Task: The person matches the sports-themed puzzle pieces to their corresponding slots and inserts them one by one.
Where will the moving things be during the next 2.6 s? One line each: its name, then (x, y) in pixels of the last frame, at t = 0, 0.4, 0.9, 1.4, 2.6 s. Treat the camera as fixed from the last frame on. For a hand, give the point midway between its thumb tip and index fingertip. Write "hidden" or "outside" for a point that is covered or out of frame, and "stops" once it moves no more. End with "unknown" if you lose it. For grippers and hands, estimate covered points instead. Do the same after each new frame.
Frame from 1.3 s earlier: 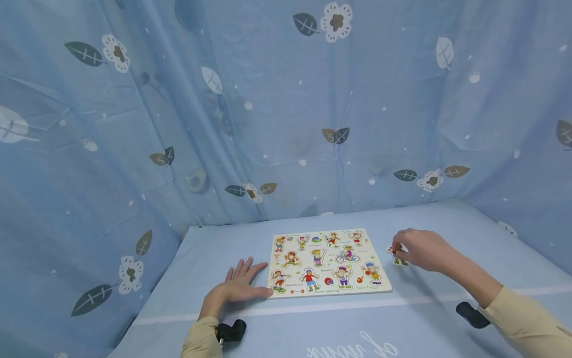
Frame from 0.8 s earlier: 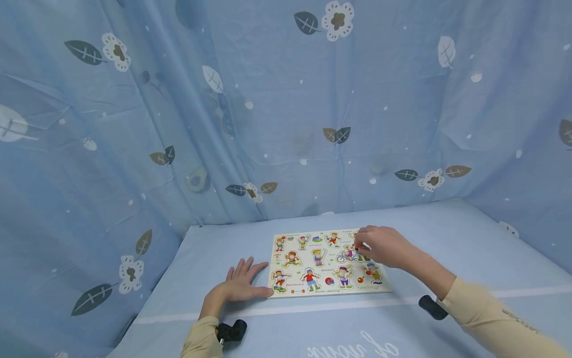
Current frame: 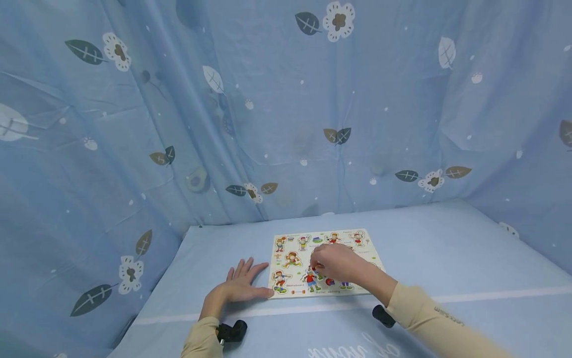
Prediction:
right hand: (313, 271) (307, 274) (308, 280) (309, 284) unknown

